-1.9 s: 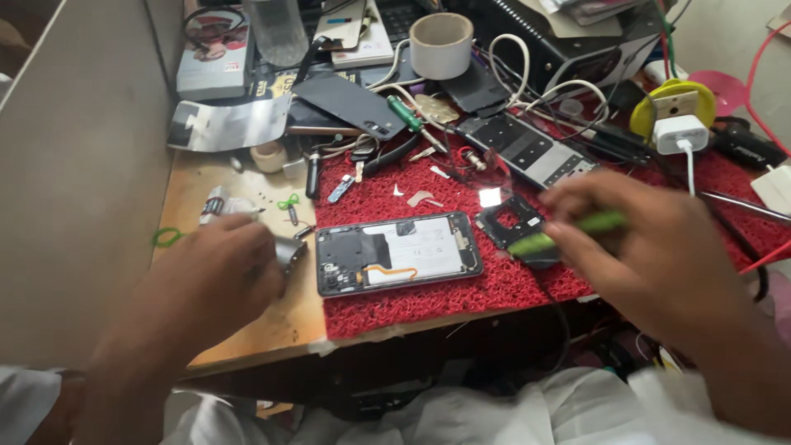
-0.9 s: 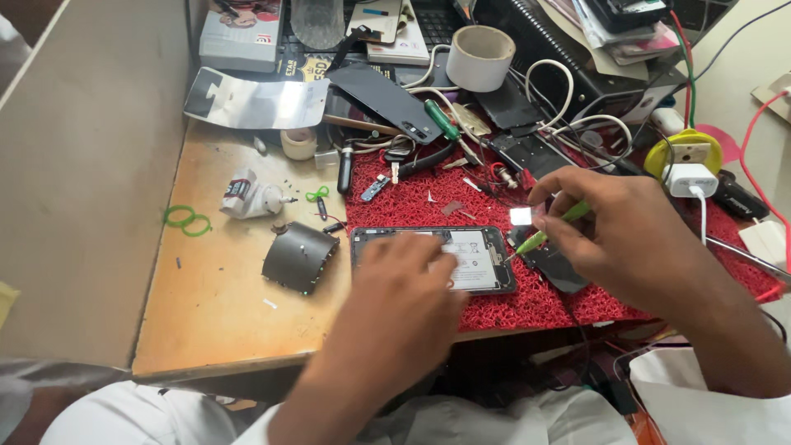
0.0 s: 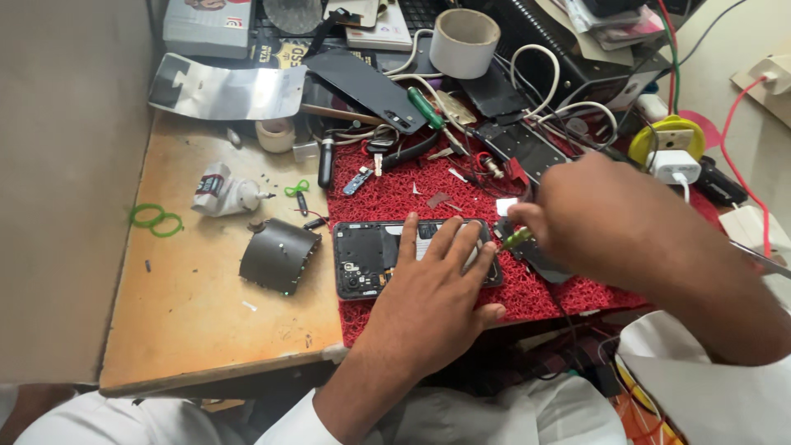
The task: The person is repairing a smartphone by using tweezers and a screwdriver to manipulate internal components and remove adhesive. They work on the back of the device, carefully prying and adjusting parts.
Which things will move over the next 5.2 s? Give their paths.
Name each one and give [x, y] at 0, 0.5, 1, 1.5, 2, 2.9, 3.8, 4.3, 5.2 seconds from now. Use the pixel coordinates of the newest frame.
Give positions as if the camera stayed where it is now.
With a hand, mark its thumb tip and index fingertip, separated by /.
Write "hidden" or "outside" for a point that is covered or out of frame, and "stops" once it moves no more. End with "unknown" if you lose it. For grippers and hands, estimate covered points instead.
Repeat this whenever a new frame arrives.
lime green precision screwdriver: [524, 232] [531, 219] [535, 225] [538, 225] [539, 226] [569, 209] [537, 234] stops
metal tweezers: [759, 258] [759, 258] [759, 258] [759, 258] [759, 258] [759, 258] [759, 258] [714, 236] [541, 265]
left hand: [504, 315]/[485, 242] [502, 313]/[483, 239] [501, 315]/[480, 239] [499, 314]/[479, 240] [501, 315]/[478, 241] [469, 270]/[474, 259] [478, 256]/[470, 253] [480, 286]/[468, 255] [478, 284]/[470, 259]
right hand: [516, 220]/[572, 238] [526, 235]/[517, 213] [526, 218]/[522, 203] [528, 218]/[522, 202] [529, 220]/[520, 203] [569, 206]/[566, 187] [658, 223]/[666, 211] [706, 243]/[714, 231] [524, 272]/[529, 253]

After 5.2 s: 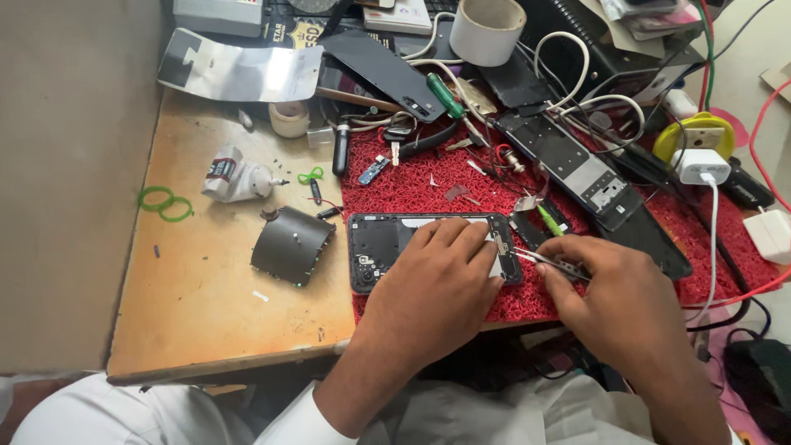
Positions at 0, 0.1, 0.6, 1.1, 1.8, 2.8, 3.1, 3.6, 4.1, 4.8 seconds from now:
metal tweezers: [562, 265] [561, 264] [559, 260] [542, 269] [544, 278] [543, 270] [543, 290] [556, 296] [559, 286] [544, 291]
left hand: [495, 281]/[486, 256] [496, 281]/[486, 256] [498, 282]/[488, 254] [490, 283]/[482, 260] [490, 310]/[484, 266] [488, 314]/[488, 265] [490, 315]/[488, 269] [487, 314]/[489, 271] [489, 317]/[490, 271] [486, 321]/[489, 275]
right hand: [541, 270]/[547, 251] [538, 267]/[545, 250] [548, 269]/[546, 256] [527, 269]/[531, 260] [526, 281]/[537, 270] [534, 277]/[539, 261] [520, 285]/[534, 280] [532, 291]/[539, 275] [532, 287]/[541, 276] [530, 296]/[535, 281]

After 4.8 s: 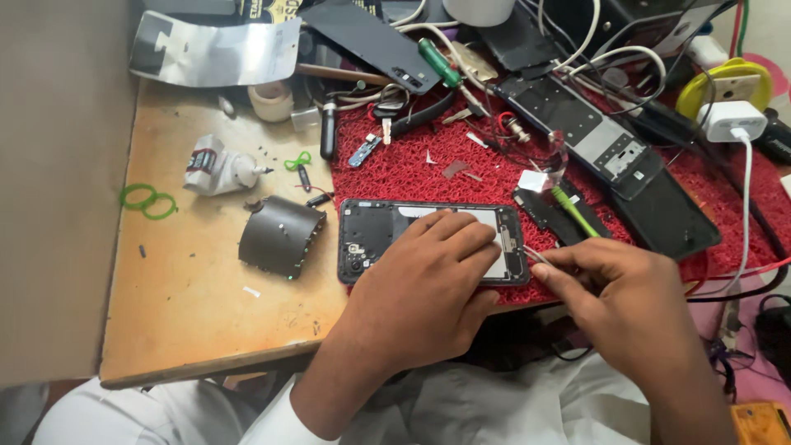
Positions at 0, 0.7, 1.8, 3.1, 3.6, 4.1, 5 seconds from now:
metal tweezers: [556, 268] [564, 292] [574, 294] [584, 282] [580, 287] [574, 286] [567, 241]
left hand: [493, 304]/[494, 255] [491, 318]/[499, 268] [493, 315]/[499, 269] [491, 322]/[498, 278] [494, 320]/[498, 278] [493, 322]/[499, 279] [500, 318]/[503, 279]
right hand: [541, 273]/[547, 257] [546, 296]/[546, 276] [552, 297]/[547, 273] [555, 297]/[548, 280] [550, 294]/[548, 275] [552, 295]/[541, 274] [565, 248]/[557, 229]

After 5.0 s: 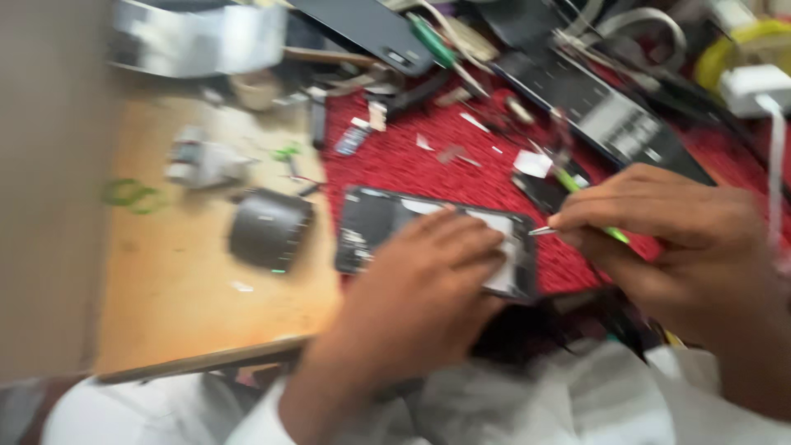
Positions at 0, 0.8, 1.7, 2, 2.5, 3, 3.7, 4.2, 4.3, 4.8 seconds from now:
lime green precision screwdriver: [583, 201] [583, 201] [583, 201] [583, 201] [583, 201] [649, 189] [604, 232] [605, 231] [599, 235] [579, 248]
metal tweezers: [569, 226] [336, 193] [370, 171] [589, 131] [543, 147] [552, 152] stops
left hand: [498, 310]/[502, 268] [491, 305]/[504, 273] [491, 300]/[511, 243] [500, 306]/[509, 250] [489, 319]/[502, 269] [478, 343]/[493, 280] stops
right hand: [567, 234]/[558, 214] [328, 200]/[286, 198] [367, 192]/[341, 171] [584, 135]/[573, 112] [575, 133]/[594, 122] [673, 177]/[671, 164] [614, 223]/[620, 186] [615, 224]/[620, 191] [609, 222]/[615, 196] [565, 229]/[640, 280]

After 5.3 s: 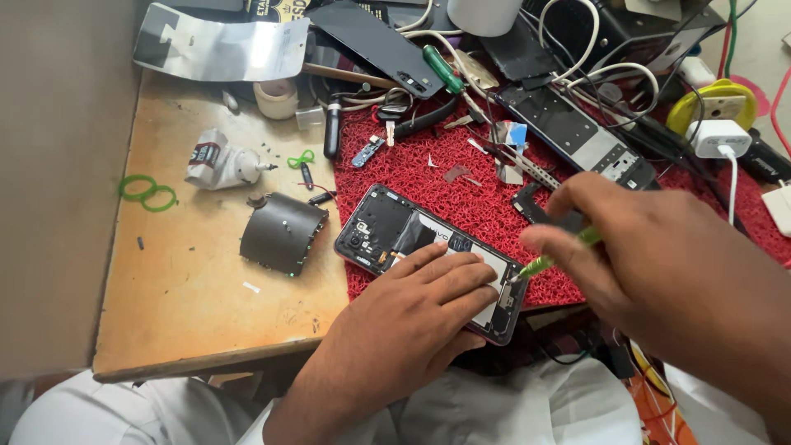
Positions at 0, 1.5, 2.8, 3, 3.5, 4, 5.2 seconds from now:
lime green precision screwdriver: [555, 255] [565, 259] [700, 294] [683, 324] [560, 200] [510, 212] [651, 225]
metal tweezers: [531, 169] [531, 169] [531, 169] [531, 169] [531, 169] [541, 171] [551, 182]
left hand: [482, 348]/[494, 293] [479, 349]/[491, 296] [501, 295]/[500, 296] [521, 298]/[512, 300] [280, 228]/[274, 227] [467, 347]/[456, 287] [496, 345]/[486, 284]
right hand: [548, 255]/[561, 234] [555, 276]/[522, 238] [711, 300]/[734, 291] [696, 333]/[722, 334] [560, 212]/[572, 212] [558, 193]/[563, 178] [683, 210]/[668, 204]

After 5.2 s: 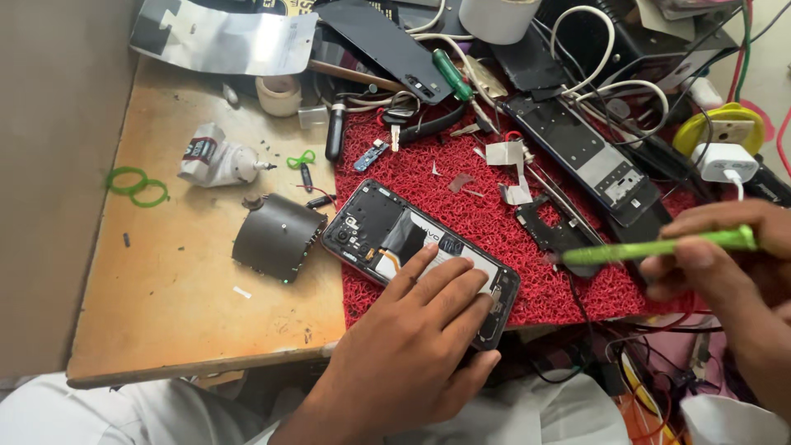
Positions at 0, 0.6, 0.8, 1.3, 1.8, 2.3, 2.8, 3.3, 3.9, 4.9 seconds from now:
lime green precision screwdriver: [653, 248] [596, 278] [594, 281] [577, 285] [580, 291] [587, 280] [577, 287] [578, 282] [580, 283] [517, 217]
left hand: [491, 364]/[483, 300] [492, 364]/[482, 299] [492, 365]/[482, 301] [491, 364]/[483, 299] [491, 364]/[484, 299] [492, 362]/[485, 295] [492, 364]/[484, 297] [492, 364]/[484, 297] [490, 362]/[483, 296] [510, 313]/[500, 314]
right hand: [687, 236]/[670, 229] [615, 271]/[604, 268] [609, 275]/[601, 271] [580, 261]/[609, 319] [576, 263]/[625, 332] [600, 285]/[613, 290] [566, 288]/[553, 258] [566, 286]/[569, 254] [575, 295]/[560, 255] [553, 210]/[561, 198]

